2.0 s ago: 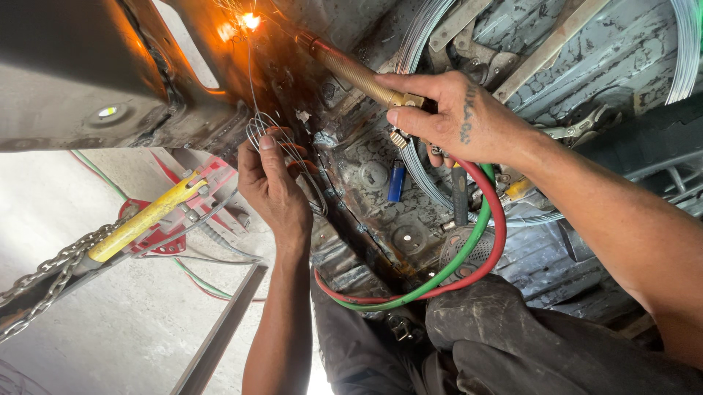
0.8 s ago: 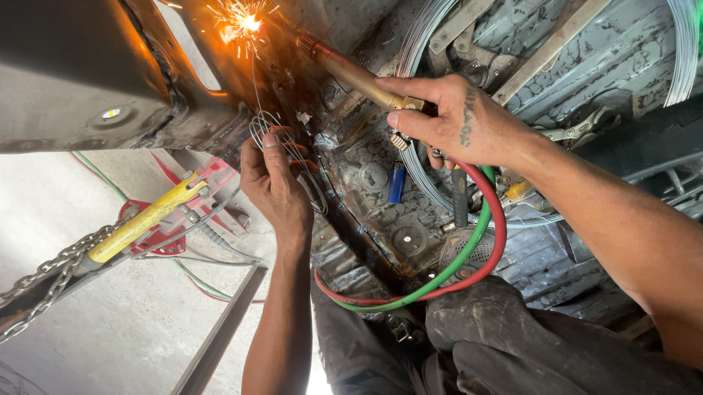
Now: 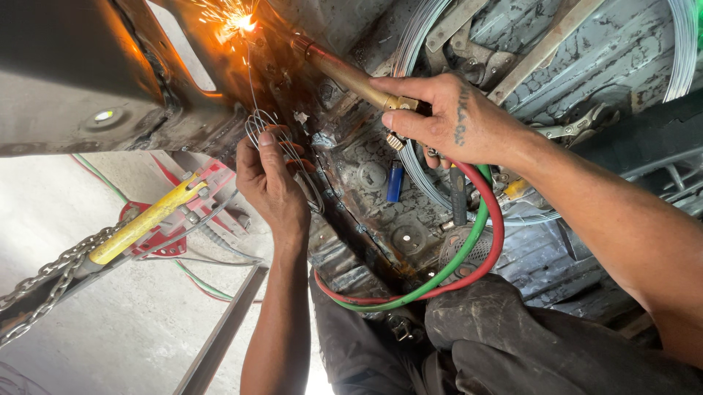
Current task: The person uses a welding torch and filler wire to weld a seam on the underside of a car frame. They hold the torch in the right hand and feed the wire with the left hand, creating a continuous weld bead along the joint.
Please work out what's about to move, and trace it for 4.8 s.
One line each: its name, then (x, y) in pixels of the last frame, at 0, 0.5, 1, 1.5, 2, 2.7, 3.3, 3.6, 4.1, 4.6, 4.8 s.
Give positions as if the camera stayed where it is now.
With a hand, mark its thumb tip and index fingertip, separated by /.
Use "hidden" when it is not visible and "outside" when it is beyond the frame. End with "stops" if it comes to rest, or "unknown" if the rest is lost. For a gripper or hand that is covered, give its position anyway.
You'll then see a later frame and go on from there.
small looped bundle of filler wire: (266, 131) (265, 129) (267, 128) (267, 128) (265, 126) (263, 119) stops
left hand: (261, 137)/(280, 134) (260, 136)/(278, 131) (261, 135)/(279, 131) (261, 135)/(281, 130) (260, 132)/(280, 129) (258, 122)/(277, 125) stops

